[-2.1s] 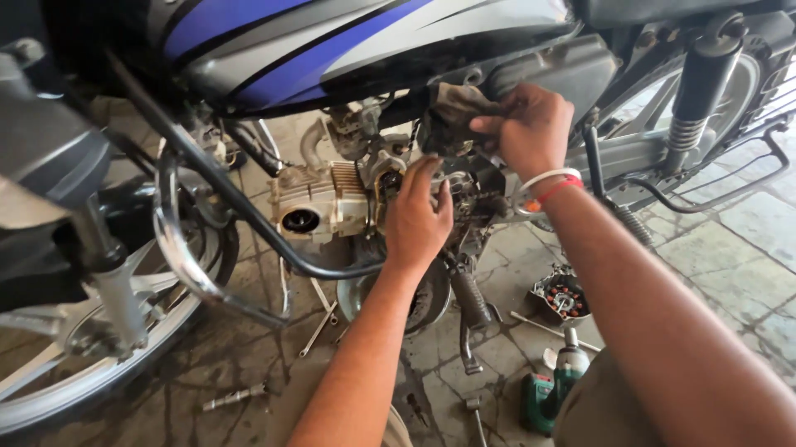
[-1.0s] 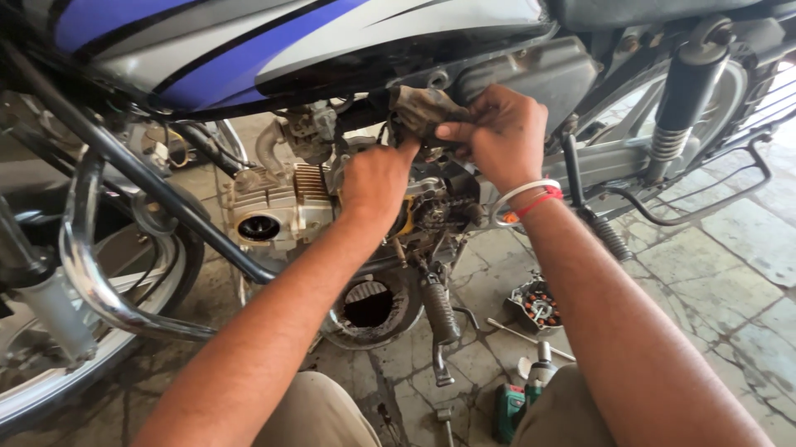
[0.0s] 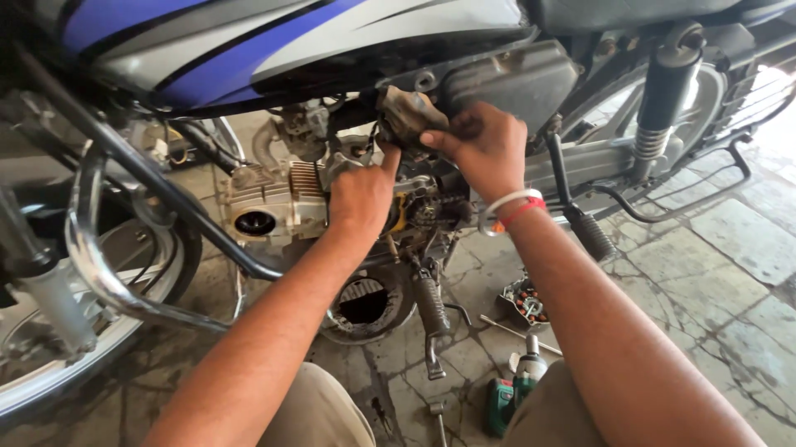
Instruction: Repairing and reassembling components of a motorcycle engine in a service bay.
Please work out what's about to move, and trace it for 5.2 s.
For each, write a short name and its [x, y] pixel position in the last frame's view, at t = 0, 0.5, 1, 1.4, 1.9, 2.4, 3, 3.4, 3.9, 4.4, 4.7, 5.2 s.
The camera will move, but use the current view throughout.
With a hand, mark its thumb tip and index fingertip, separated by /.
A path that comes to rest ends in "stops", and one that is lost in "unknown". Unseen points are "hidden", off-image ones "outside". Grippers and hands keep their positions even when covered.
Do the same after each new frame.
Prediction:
dusty rubber wiring boot: [410, 117] [412, 122] [415, 123] [412, 126] [407, 131] [406, 133] [404, 134] [396, 133] [387, 127] [387, 116] stops
left hand: [375, 178]/[385, 144] [374, 172]/[380, 137] [375, 153]/[374, 157] [374, 159]/[373, 165] [367, 166]/[380, 165] [360, 173]/[369, 171] [349, 179]/[370, 161] [386, 183]/[376, 171] [394, 179]/[380, 161] [403, 167]/[392, 166] [394, 168]/[402, 167] [385, 167]/[393, 160]
right hand: [429, 136]/[456, 130] [414, 169]/[418, 158] [421, 163]/[435, 161] [429, 166]/[433, 159] [416, 171]/[440, 147] [404, 154]/[429, 120] [397, 151]/[421, 123] [391, 163]/[418, 115] [410, 167]/[379, 162] [417, 130]/[388, 128] [417, 135]/[393, 129] [420, 137]/[392, 129]

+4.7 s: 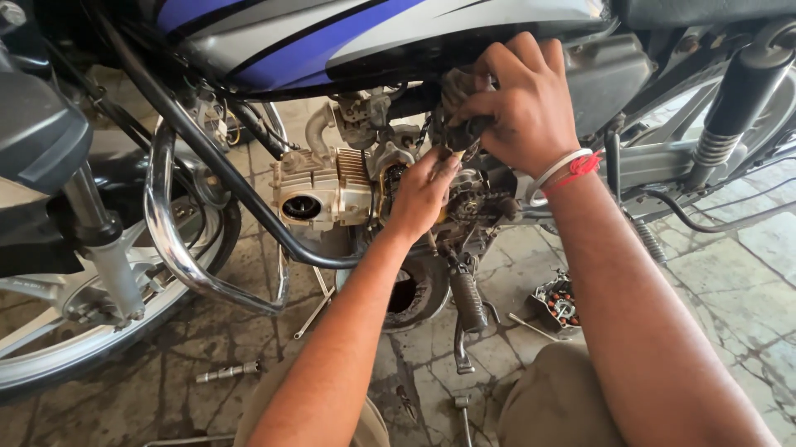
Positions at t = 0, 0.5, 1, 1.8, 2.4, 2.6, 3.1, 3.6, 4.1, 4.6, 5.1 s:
dusty rubber wiring boot: [461, 107] [460, 108] [447, 116] [435, 120] [437, 125] [439, 122] [431, 123] [432, 121] [461, 108] [471, 115] [471, 115]
wire lead with white plastic connector: [453, 151] [452, 152] [441, 159] [438, 166] [450, 172] [446, 170] [444, 170] [439, 174] [425, 222] [424, 216] [475, 160]
left hand: [456, 159]/[462, 158] [448, 158]/[454, 150] [436, 172]/[441, 156] [432, 179]/[440, 168] [452, 179]/[458, 168] [438, 178]/[451, 171] [435, 176]/[436, 196] [452, 177]/[448, 186] [431, 217]/[418, 211] [430, 228]/[423, 211] [498, 210]/[497, 191]
right hand: [489, 127]/[466, 119] [491, 128]/[465, 119] [471, 139]/[444, 127] [470, 165]/[449, 151] [485, 168]/[459, 157] [486, 166]/[455, 154] [464, 174]/[442, 159] [463, 174]/[443, 156] [478, 173]/[469, 156] [464, 202]/[441, 186] [451, 183]/[458, 165]

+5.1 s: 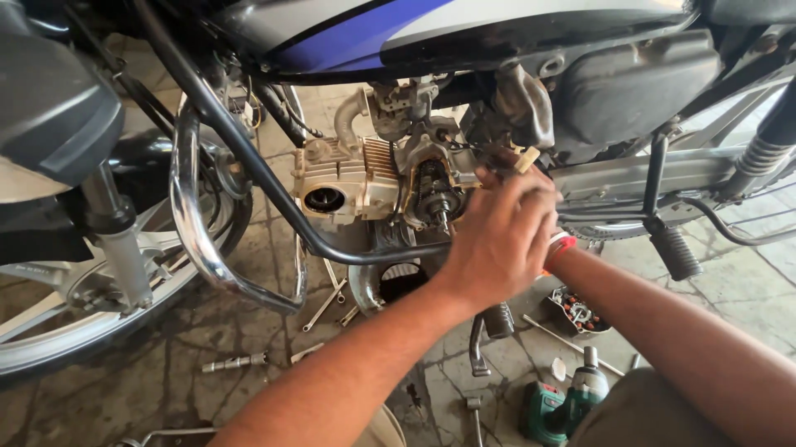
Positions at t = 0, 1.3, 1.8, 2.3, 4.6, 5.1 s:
left hand: [548, 216]/[549, 195] [427, 257]/[404, 266] unknown
right hand: [484, 180]/[492, 161] outside outside outside unknown

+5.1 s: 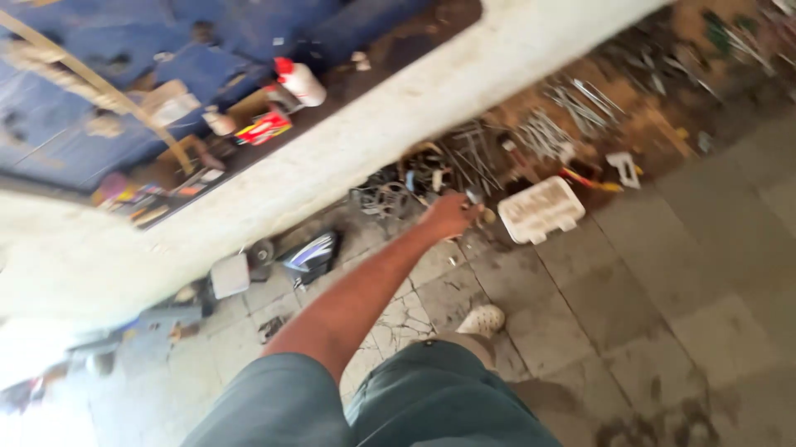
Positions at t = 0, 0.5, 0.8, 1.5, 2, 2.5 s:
long steel T-handle socket wrench: hidden hidden [726, 347] [617, 313] [583, 258] [589, 259]
white plastic socket box with hinged lid: [540, 209] [540, 209] [540, 209] [547, 202] [538, 188] [537, 188]
left hand: [484, 207]/[468, 209] [504, 198]/[493, 195] [544, 208]/[527, 208] [515, 208]/[495, 212] [499, 165]/[498, 178] [500, 171]/[492, 184]

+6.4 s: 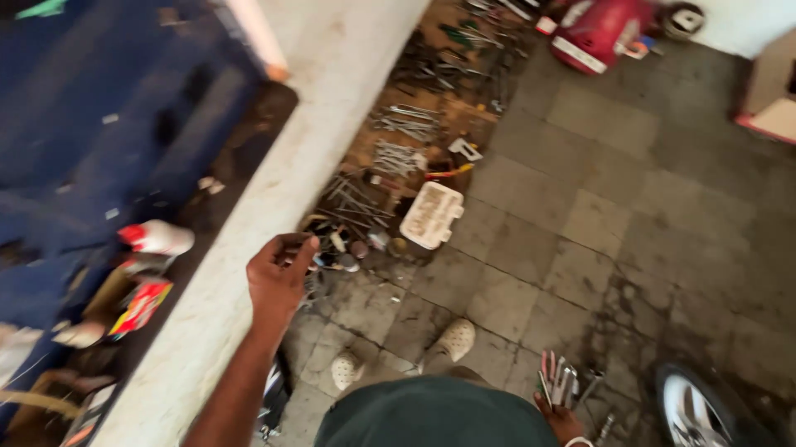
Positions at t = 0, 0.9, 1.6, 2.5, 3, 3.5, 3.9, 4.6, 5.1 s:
long steel T-handle socket wrench: [545, 387] [638, 412] [748, 387] outside outside outside outside outside outside
right hand: [553, 411]/[539, 397] [643, 405]/[627, 430] [757, 391]/[734, 388] outside outside outside outside outside outside

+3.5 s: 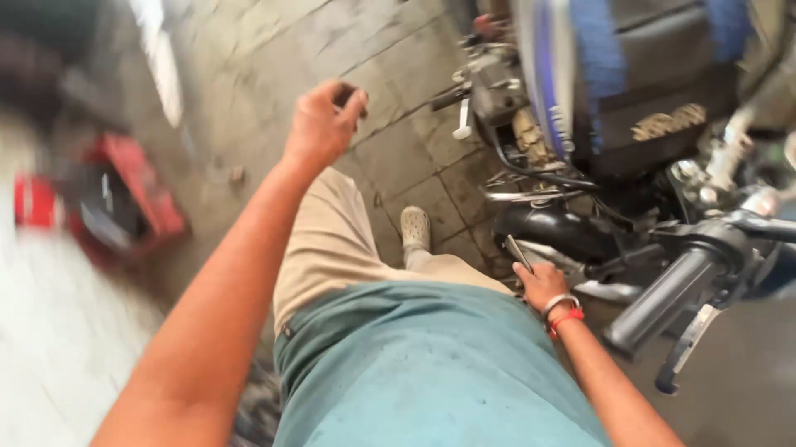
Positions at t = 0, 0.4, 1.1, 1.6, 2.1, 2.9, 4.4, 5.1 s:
long steel T-handle socket wrench: [520, 257] [446, 245] [448, 126] [453, 119] [466, 123] [462, 111] [469, 119] [470, 117]
left hand: [361, 96]/[357, 103] [414, 90]/[405, 80] [441, 99]/[438, 94] [445, 98]/[443, 94] [445, 100]/[445, 96] [432, 131]/[444, 115] [487, 122]/[480, 132] [491, 118]/[485, 125]
right hand: [515, 263]/[522, 279] [455, 243]/[433, 261] [413, 147]/[415, 131] [434, 134]/[425, 131] [453, 137]/[445, 133] [450, 120]/[450, 115] [425, 126]/[424, 129] [428, 130]/[425, 131]

